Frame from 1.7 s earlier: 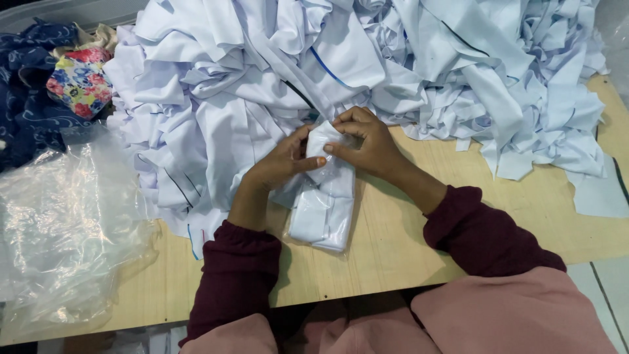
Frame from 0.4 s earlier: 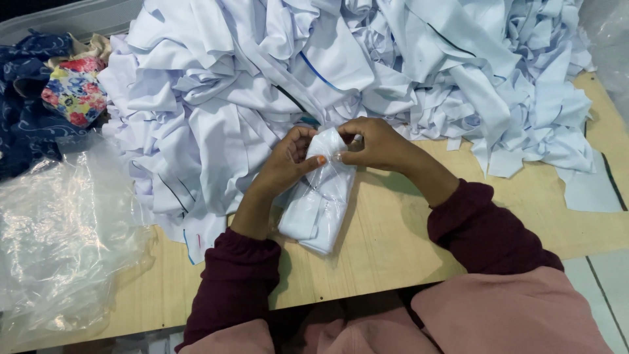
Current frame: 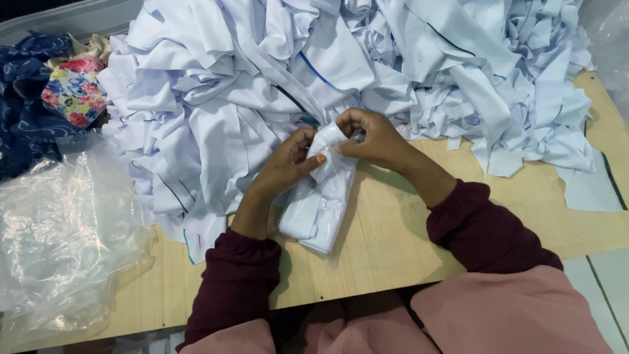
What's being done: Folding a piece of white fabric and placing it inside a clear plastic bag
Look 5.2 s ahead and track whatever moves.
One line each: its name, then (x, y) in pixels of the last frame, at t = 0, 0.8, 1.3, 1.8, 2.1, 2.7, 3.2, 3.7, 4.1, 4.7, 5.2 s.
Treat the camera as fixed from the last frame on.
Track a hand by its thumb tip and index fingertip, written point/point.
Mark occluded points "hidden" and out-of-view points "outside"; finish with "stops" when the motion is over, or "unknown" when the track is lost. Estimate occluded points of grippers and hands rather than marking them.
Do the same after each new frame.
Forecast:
left hand: (325, 160)/(322, 138) (324, 158)/(323, 139) (323, 152)/(320, 136) (326, 157)/(321, 131) (326, 153)/(320, 126) (321, 154)/(320, 135) (328, 164)/(321, 131) (328, 158)/(321, 125) (329, 157)/(321, 123) (330, 161)/(327, 139) (331, 159)/(327, 133)
right hand: (338, 150)/(336, 132) (335, 144)/(336, 126) (332, 144)/(337, 129) (333, 140)/(339, 128) (333, 137)/(344, 124) (331, 141)/(334, 130) (329, 140)/(342, 131) (330, 133)/(331, 139) (338, 149)/(337, 128) (347, 145)/(353, 149) (335, 162)/(358, 155)

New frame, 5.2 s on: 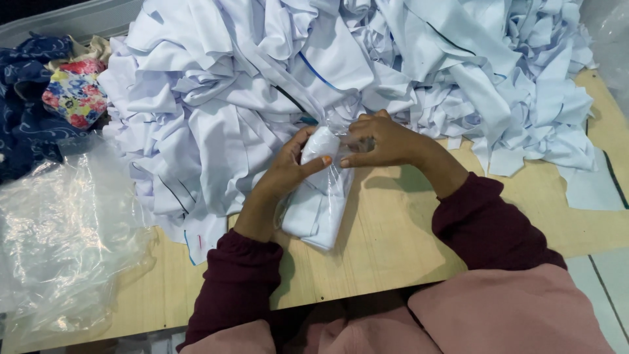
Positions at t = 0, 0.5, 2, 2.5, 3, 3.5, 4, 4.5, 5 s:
left hand: (332, 161)/(328, 134) (330, 161)/(329, 137) (331, 159)/(330, 138) (329, 151)/(327, 133) (328, 153)/(327, 138) (329, 154)/(330, 136) (327, 154)/(326, 125) (327, 146)/(325, 142) (343, 167)/(334, 146)
right hand: (336, 164)/(359, 156) (352, 134)/(344, 137) (347, 149)/(340, 137) (342, 142)/(337, 121) (334, 141)/(331, 124) (340, 149)/(340, 139) (338, 155)/(342, 149) (339, 151)/(343, 136) (342, 152)/(351, 145)

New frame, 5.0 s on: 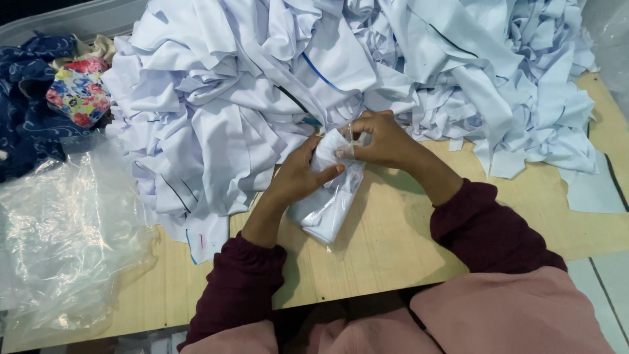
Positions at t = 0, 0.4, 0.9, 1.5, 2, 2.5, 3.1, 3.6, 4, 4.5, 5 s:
clear plastic bag: (331, 185) (334, 180) (335, 188) (335, 186) (324, 152) (325, 151) (338, 156) (344, 158) (312, 144) (335, 154) (345, 172)
folded white fabric: (329, 186) (332, 187) (333, 191) (332, 189) (323, 159) (325, 157) (338, 162) (344, 164) (313, 148) (335, 160) (345, 183)
left hand: (343, 165)/(334, 144) (341, 164)/(335, 145) (340, 172)/(335, 156) (340, 166)/(336, 151) (318, 140)/(305, 128) (319, 132)/(307, 124) (319, 131)/(317, 124) (327, 132)/(325, 122) (293, 118)/(293, 118) (319, 130)/(316, 128) (328, 132)/(333, 134)
right hand: (342, 151)/(351, 143) (371, 146)/(371, 145) (370, 163)/(371, 159) (365, 170)/(365, 164) (359, 107)/(361, 90) (330, 137)/(335, 120) (350, 117)/(353, 110) (333, 134)/(337, 121) (319, 179)/(328, 103) (334, 130)/(336, 118) (340, 125)/(345, 114)

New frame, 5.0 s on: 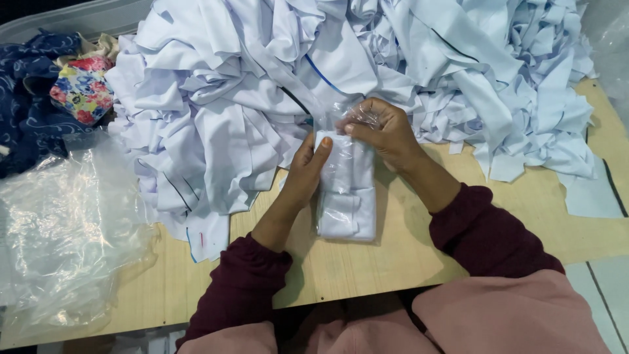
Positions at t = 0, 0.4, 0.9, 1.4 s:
clear plastic bag: (346, 175) (347, 178) (334, 179) (330, 177)
folded white fabric: (346, 186) (346, 190) (334, 184) (330, 179)
left hand: (330, 135)/(335, 137) (324, 137)/(328, 143) (308, 128)/(314, 133) (304, 126)/(304, 134)
right hand: (341, 128)/(347, 118) (371, 95)/(368, 93) (358, 120)/(344, 120) (369, 113)/(354, 111)

